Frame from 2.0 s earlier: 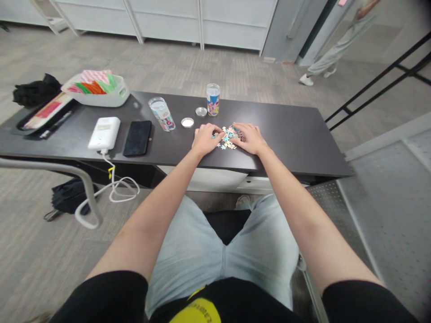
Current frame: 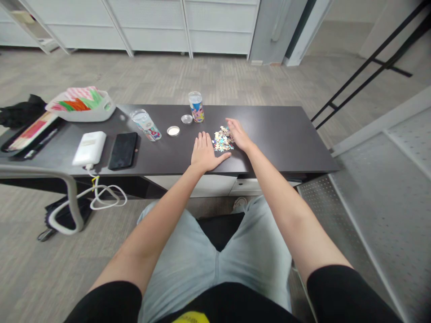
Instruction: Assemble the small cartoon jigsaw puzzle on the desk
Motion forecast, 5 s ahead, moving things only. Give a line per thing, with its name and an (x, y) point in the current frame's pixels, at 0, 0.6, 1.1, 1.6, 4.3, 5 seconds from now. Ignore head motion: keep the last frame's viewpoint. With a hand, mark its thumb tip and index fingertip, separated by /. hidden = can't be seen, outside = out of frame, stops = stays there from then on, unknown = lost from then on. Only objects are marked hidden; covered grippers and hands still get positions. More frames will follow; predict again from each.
pile of small jigsaw pieces: (223, 139) (235, 124) (229, 125) (227, 121) stops
red and blue jigsaw piece: hidden hidden hidden hidden (221, 136) (217, 148)
left hand: (231, 153)/(211, 132) (240, 129)/(225, 116) (275, 211)/(291, 215) (282, 248)/(289, 249) (287, 251)/(292, 256) (290, 252)/(285, 245)
right hand: (224, 119)/(222, 123) (249, 95)/(239, 108) (236, 138)/(235, 120) (230, 136)/(236, 131) (225, 132)/(222, 130) (222, 143)/(219, 149)

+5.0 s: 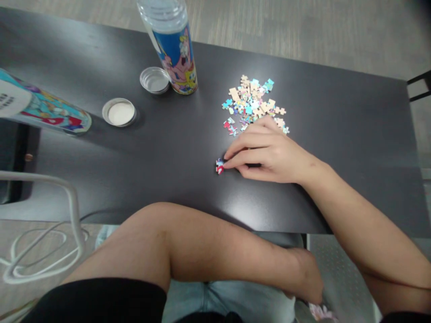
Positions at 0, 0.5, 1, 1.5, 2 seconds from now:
yellow jigsaw piece: (258, 157) (267, 158) (305, 143) stops
yellow and blue jigsaw piece: (267, 155) (276, 155) (312, 139) stops
left hand: (289, 293)/(287, 289) (285, 288)/(286, 297) (286, 279)/(285, 286) (285, 279)/(282, 285) (295, 280)/(289, 291)
right hand: (232, 162)/(224, 170) (253, 157)/(255, 104) (286, 122)/(294, 88) (267, 127)/(269, 122) (231, 162)/(234, 158)

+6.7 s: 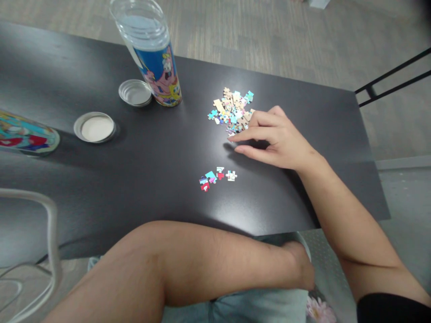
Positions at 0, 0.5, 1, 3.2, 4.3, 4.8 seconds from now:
pale blue and white jigsaw piece: (232, 135) (233, 149) (234, 158) (226, 171) stops
right hand: (233, 154)/(226, 143) (239, 151)/(228, 145) (236, 160)/(243, 154) (258, 123)/(261, 118) (250, 125)/(263, 118) (254, 128)/(264, 122)

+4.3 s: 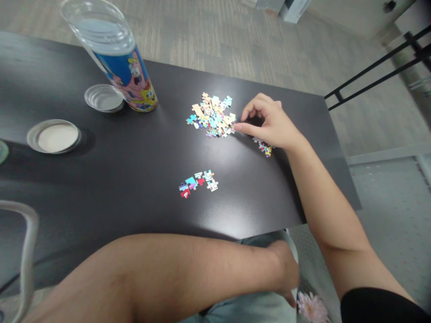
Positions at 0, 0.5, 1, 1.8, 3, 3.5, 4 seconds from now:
cream striped jigsaw piece: (234, 128) (239, 133) (215, 182) stops
red and teal striped jigsaw piece: hidden hidden (227, 137) (233, 151) (224, 174) stops
pale patterned jigsaw piece: hidden hidden hidden hidden (225, 148) (219, 166) (219, 166)
left hand: (293, 308)/(276, 291) (293, 308)/(277, 290) (294, 302)/(279, 288) (290, 306)/(279, 290) (285, 298)/(279, 289) (284, 299)/(278, 292) unknown
right hand: (231, 129)/(244, 122) (235, 132)/(244, 126) (221, 145)/(227, 136) (228, 151)/(236, 141) (221, 150)/(229, 146) (217, 161)/(228, 151) (218, 141)/(223, 132)

